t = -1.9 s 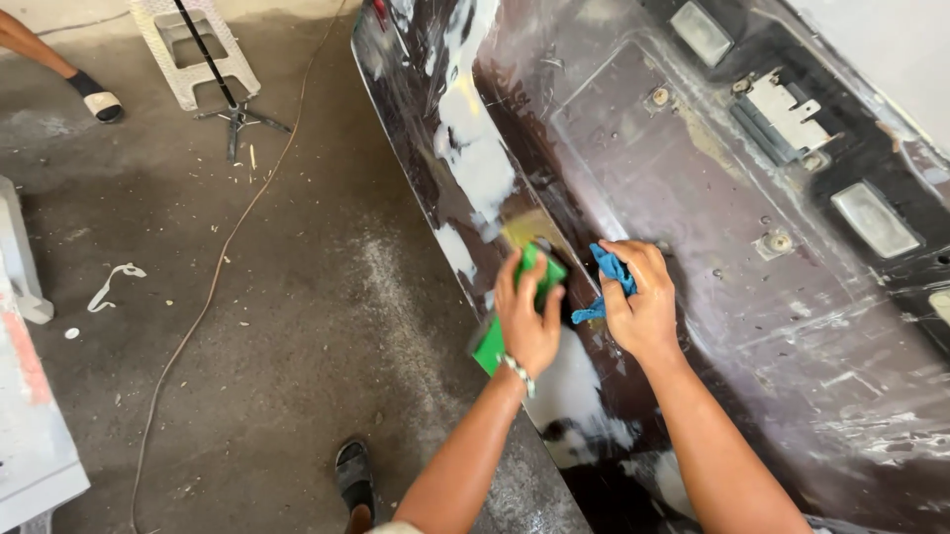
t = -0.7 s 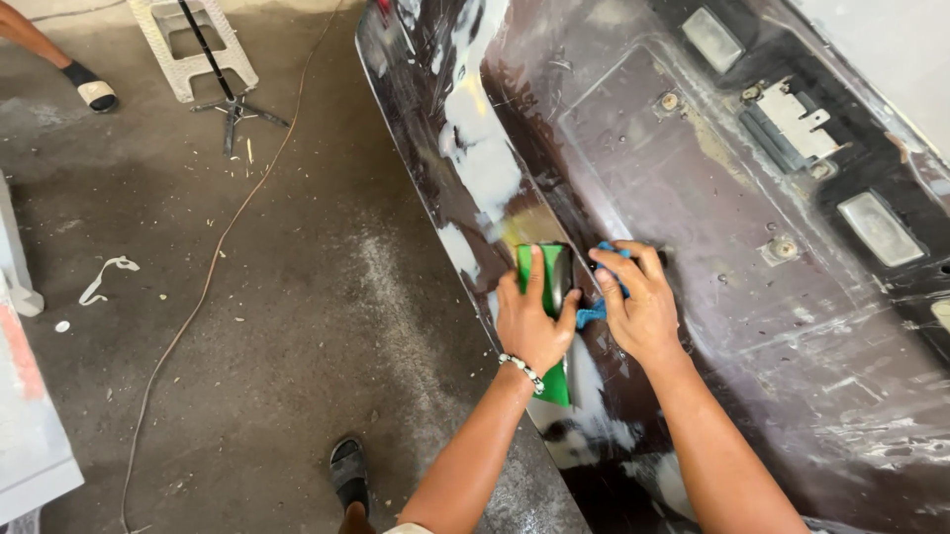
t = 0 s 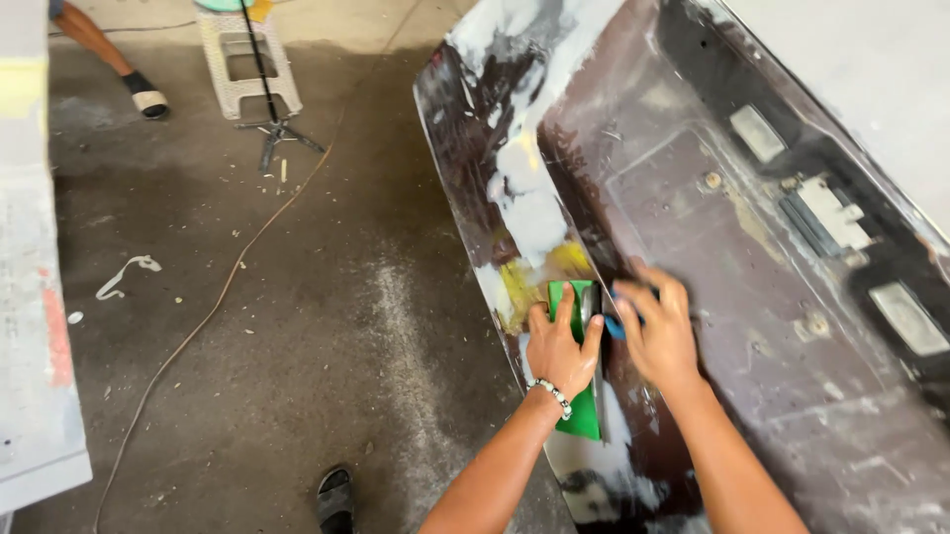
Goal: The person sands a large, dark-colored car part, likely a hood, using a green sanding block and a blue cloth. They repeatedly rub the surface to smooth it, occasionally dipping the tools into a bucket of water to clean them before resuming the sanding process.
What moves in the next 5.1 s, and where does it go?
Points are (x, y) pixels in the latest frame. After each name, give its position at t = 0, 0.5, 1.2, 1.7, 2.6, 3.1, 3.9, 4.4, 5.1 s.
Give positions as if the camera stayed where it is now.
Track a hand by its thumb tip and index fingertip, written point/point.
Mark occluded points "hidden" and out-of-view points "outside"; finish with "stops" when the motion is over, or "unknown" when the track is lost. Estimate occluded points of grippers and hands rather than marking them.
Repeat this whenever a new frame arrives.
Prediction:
green sanding block: (576, 359) (574, 362) (549, 305) (573, 357) (576, 370) (558, 340) (568, 379) (551, 356) (566, 350)
blue cloth: (615, 323) (619, 292) stops
left hand: (599, 315)/(563, 281) (590, 313)/(549, 275) (565, 257)/(529, 222) (583, 290)/(543, 256) (588, 302)/(555, 263) (574, 290)/(540, 253) (581, 315)/(548, 275) (566, 305)/(535, 266) (577, 286)/(543, 246)

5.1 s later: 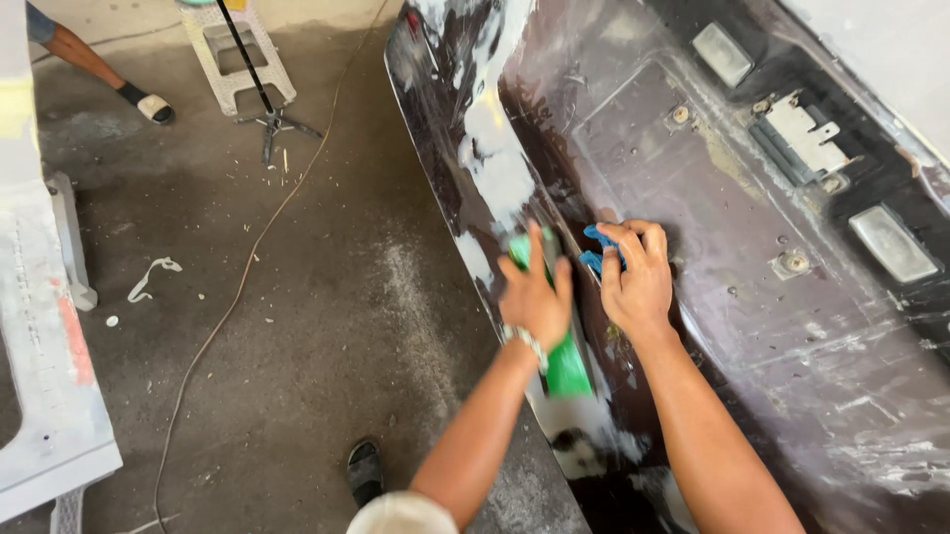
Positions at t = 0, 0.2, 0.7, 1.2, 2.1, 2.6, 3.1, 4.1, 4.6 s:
green sanding block: (552, 314) (535, 274) (523, 244) (537, 271) (525, 276) (542, 310) (551, 351) (530, 280) (534, 318)
left hand: (558, 249)/(522, 212) (548, 227)/(512, 193) (541, 197)/(505, 165) (546, 218)/(510, 183) (537, 228)/(503, 194) (552, 252)/(519, 213) (562, 284)/(528, 244) (540, 231)/(505, 196) (556, 284)/(525, 241)

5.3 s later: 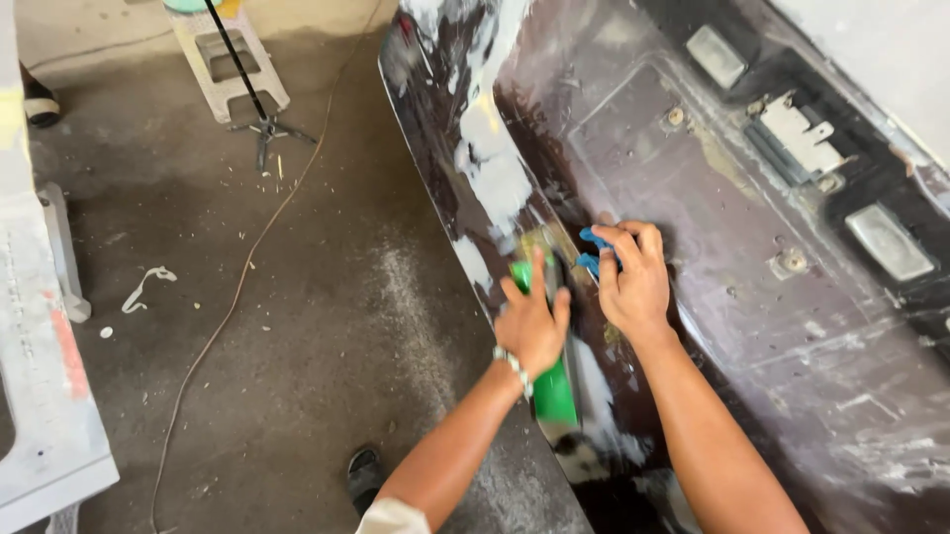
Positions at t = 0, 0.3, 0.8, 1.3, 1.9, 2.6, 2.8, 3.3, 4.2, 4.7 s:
green sanding block: (546, 341) (551, 353) (549, 342) (539, 304) (542, 329) (513, 235) (533, 330) (495, 385) (500, 405) (470, 385)
blue cloth: (592, 252) (591, 256) (592, 256) (595, 252) (589, 254) (592, 255) (575, 259) (525, 223) (622, 303) (540, 186)
left hand: (559, 285)/(525, 241) (562, 291)/(531, 246) (558, 283)/(524, 241) (549, 262)/(514, 225) (558, 277)/(524, 238) (527, 194)/(497, 164) (552, 286)/(525, 244) (500, 336)/(475, 305) (484, 349)/(461, 324) (460, 333)/(443, 311)
right hand: (607, 252)/(599, 231) (607, 254)/(598, 233) (606, 257)/(598, 235) (607, 255)/(598, 234) (605, 256)/(595, 234) (603, 253)/(597, 233) (585, 264)/(577, 238) (511, 230)/(508, 189) (545, 322)/(529, 283) (487, 220)/(472, 199)

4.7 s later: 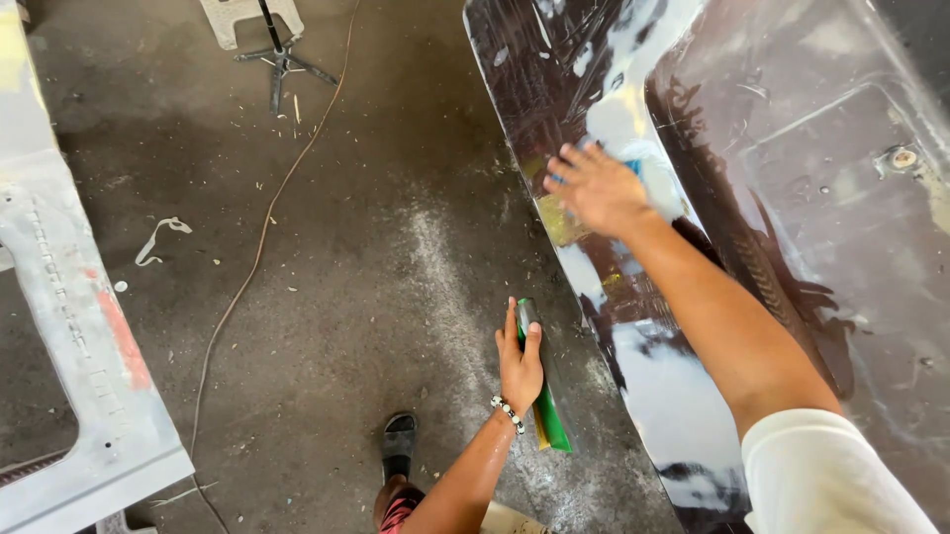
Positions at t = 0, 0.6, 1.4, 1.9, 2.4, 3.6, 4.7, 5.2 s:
green sanding block: (542, 378) (592, 405) (742, 340) (735, 347) (733, 342) (749, 323) (741, 289) (759, 286)
blue cloth: (631, 169) (709, 376) (790, 354) (783, 362) (780, 356) (794, 339) (790, 306) (804, 302)
left hand: (532, 325)/(507, 299) (581, 352)/(537, 325) (687, 291)/(683, 245) (671, 248)/(650, 197) (669, 228)/(648, 174) (655, 350)/(627, 301) (690, 439)/(637, 388) (744, 439)/(688, 366)
right hand: (566, 203)/(547, 177) (649, 397)/(625, 370) (751, 352)/(765, 326) (746, 357)/(761, 328) (743, 351)/(758, 325) (764, 336)/(770, 309) (761, 303)/(763, 280) (780, 301)/(777, 277)

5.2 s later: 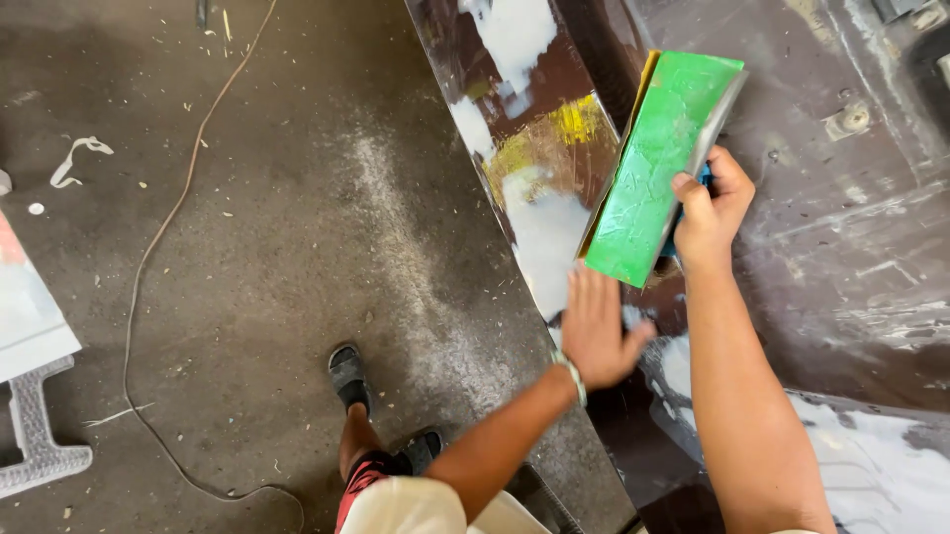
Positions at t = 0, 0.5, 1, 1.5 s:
green sanding block: (663, 168) (657, 168) (647, 182) (633, 215)
blue cloth: (704, 179) (697, 177) (690, 186) (677, 218)
left hand: (652, 327)/(606, 263) (632, 281)/(589, 226) (597, 224)/(561, 171) (594, 115)/(562, 64)
right hand: (682, 180)/(680, 157) (678, 183)/(674, 159) (670, 191)/(668, 166) (647, 214)/(656, 195)

